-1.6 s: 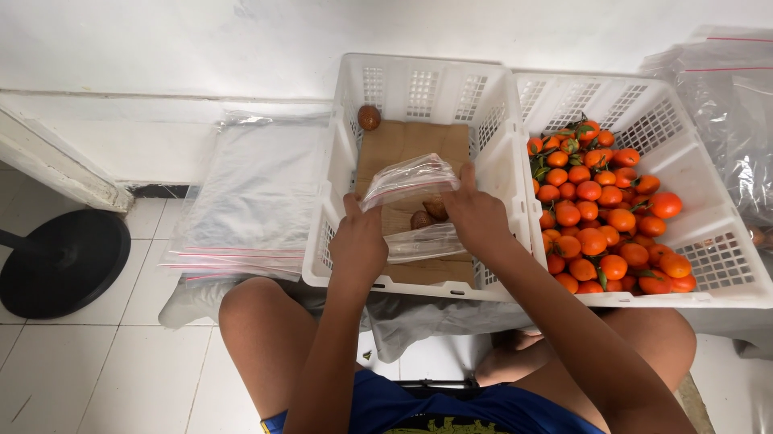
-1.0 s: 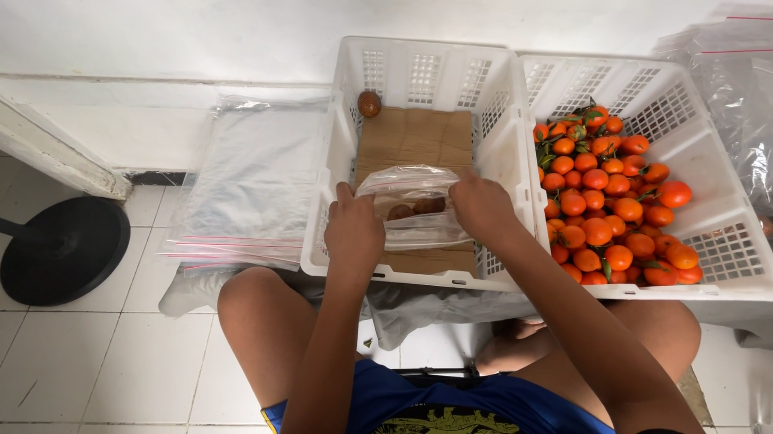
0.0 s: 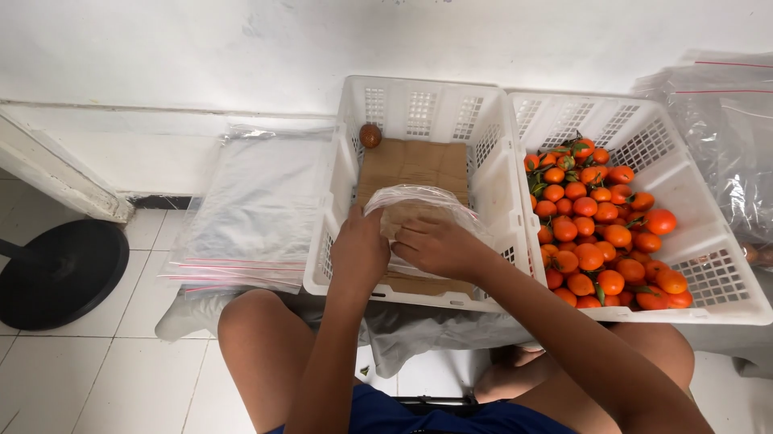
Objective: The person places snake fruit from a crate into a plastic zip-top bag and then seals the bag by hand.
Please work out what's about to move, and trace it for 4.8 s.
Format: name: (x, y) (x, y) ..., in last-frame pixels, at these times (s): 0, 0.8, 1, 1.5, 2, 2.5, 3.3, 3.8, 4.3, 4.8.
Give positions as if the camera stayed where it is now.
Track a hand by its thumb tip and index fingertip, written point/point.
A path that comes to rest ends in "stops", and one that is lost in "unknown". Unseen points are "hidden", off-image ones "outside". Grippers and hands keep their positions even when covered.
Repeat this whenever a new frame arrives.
left hand: (377, 237)/(379, 214) (380, 240)/(384, 212) (380, 240)/(384, 211) (380, 239)/(383, 210) (384, 240)/(386, 210) (384, 238)/(386, 209) (382, 230)/(373, 206) (378, 232)/(379, 215) (375, 234)/(390, 228) (377, 232)/(395, 234)
right hand: (399, 245)/(399, 246) (421, 254)/(418, 246) (421, 261)/(415, 252) (429, 250)/(426, 241) (427, 247)/(425, 243) (432, 244)/(424, 240) (438, 211)/(438, 209) (464, 218)/(454, 212) (472, 212)/(457, 204) (474, 209)/(456, 202)

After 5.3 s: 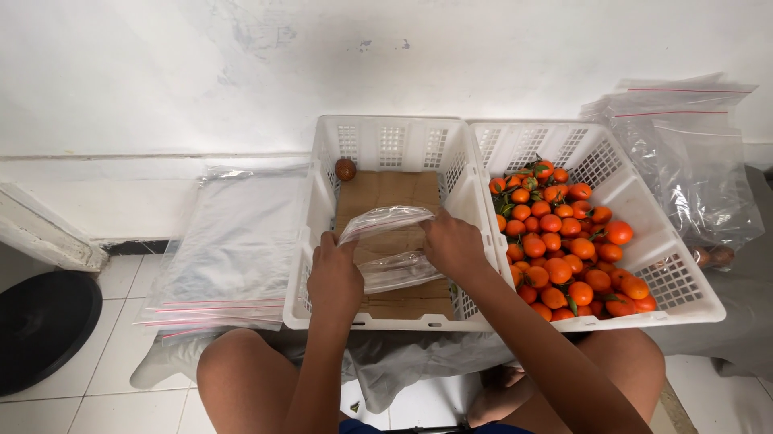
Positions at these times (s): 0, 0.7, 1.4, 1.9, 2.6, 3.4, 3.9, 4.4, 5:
left hand: (345, 265)/(355, 245) (345, 264)/(362, 252) (346, 266)/(354, 247) (345, 269)/(361, 270) (343, 266)/(360, 253) (343, 270)/(360, 269) (347, 266)/(355, 249) (350, 261)/(355, 249) (345, 262)/(349, 254)
right hand: (433, 237)/(424, 232) (442, 237)/(432, 234) (435, 236)/(421, 235) (440, 241)/(432, 247) (432, 247)/(431, 250) (445, 245)/(437, 250) (416, 253)/(408, 248) (367, 188)/(339, 166) (356, 189)/(343, 172)

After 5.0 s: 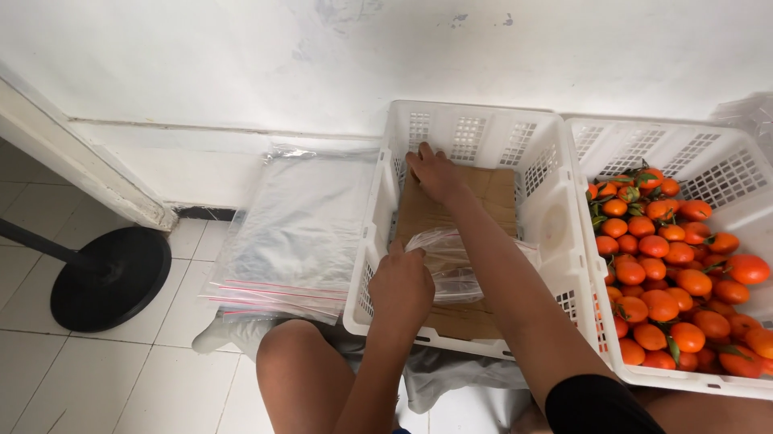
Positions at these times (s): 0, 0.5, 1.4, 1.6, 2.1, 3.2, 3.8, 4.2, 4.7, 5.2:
clear zip-top plastic bag: (453, 264) (473, 263) (481, 265) (482, 267) (472, 268) (477, 250) (478, 253) (467, 247) (477, 249) (486, 252)
brown snake fruit: (417, 170) (441, 162) (456, 263) hidden hidden hidden hidden (454, 283) (462, 287) (469, 292)
brown snake fruit: (465, 273) (465, 274) hidden hidden hidden hidden (490, 295) (483, 283) (490, 286) (497, 292)
brown snake fruit: (496, 269) (496, 269) hidden hidden hidden hidden (520, 302) (511, 291) (516, 291) (525, 296)
left hand: (416, 268)/(419, 258) (421, 264)/(424, 251) (439, 283)/(445, 238) (436, 281)/(445, 237) (432, 259)/(435, 237) (415, 256)/(442, 259) (406, 249)/(445, 230) (400, 258)/(398, 203) (429, 251)/(418, 231) (443, 257)/(432, 217)
right hand: (425, 181)/(413, 162) (439, 179)/(434, 147) (469, 273)/(449, 261) (460, 295)/(443, 283) (469, 280)/(461, 282) (543, 233)/(527, 244) (488, 279)/(504, 253) (521, 260)/(513, 242) (526, 237)/(528, 233) (534, 228)/(531, 225)

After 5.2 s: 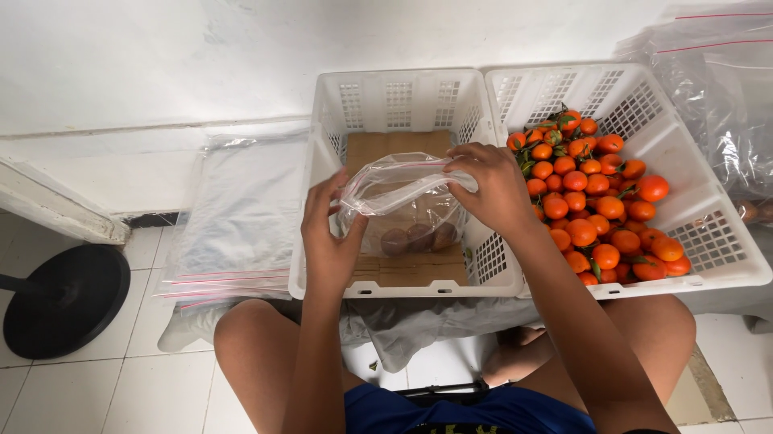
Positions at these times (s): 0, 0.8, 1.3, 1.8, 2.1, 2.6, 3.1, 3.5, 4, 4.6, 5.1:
clear zip-top plastic bag: (406, 203) (410, 207) (407, 202) (401, 206) (399, 209) (414, 190) (426, 178) (418, 183) (392, 195) (398, 180) (400, 186)
brown snake fruit: (395, 241) (393, 245) (392, 242) (380, 237) (376, 238) (372, 243) (381, 242) (377, 242) (365, 248) (378, 245) (374, 248)
brown snake fruit: (420, 237) (421, 242) (419, 239) (412, 234) (407, 232) (394, 238) (401, 238) (399, 239) (394, 243) (408, 240) (404, 244)
brown snake fruit: (444, 236) (446, 242) (445, 239) (438, 236) (432, 234) (419, 237) (419, 237) (419, 238) (419, 242) (433, 239) (429, 242)
left hand: (364, 211)/(345, 175) (358, 198)/(354, 190) (338, 162)/(340, 155) (361, 176)/(366, 171) (361, 186)/(350, 164) (356, 254)/(341, 186) (329, 245)/(341, 249) (371, 247)/(364, 211) (336, 205)/(338, 202) (329, 198)/(333, 198) (326, 199)/(323, 203)
right hand: (450, 175)/(446, 172) (456, 175)/(471, 173) (475, 178)/(475, 146) (396, 210)/(382, 158) (376, 170)/(379, 171) (416, 116)/(423, 122) (467, 98)/(481, 102) (435, 115)/(431, 104) (445, 180)/(450, 137) (480, 181)/(484, 173) (536, 137)/(534, 132)

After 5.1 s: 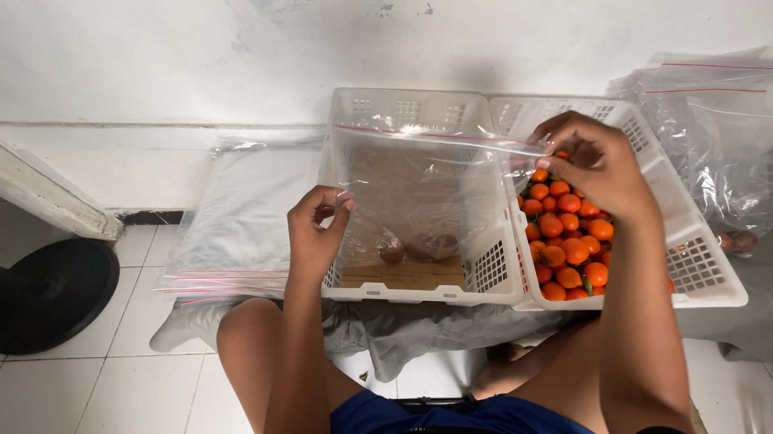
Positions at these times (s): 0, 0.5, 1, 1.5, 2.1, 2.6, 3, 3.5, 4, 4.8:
clear zip-top plastic bag: (419, 193) (418, 209) (417, 201) (417, 205) (417, 211) (415, 198) (410, 195) (410, 191) (417, 196) (415, 195)
left hand: (349, 201)/(345, 204) (333, 188)/(340, 199) (325, 156)/(323, 156) (312, 166)/(312, 166) (306, 174)/(305, 174) (440, 205)/(431, 160) (427, 204)/(421, 206) stops
right hand: (544, 156)/(544, 151) (538, 168)/(544, 166) (539, 143)/(543, 140) (543, 157)/(548, 151) (548, 164)/(551, 162) (470, 190)/(465, 190) (439, 200)/(439, 201) (436, 201)/(438, 199) (469, 175)/(483, 195) (433, 202)/(434, 203)

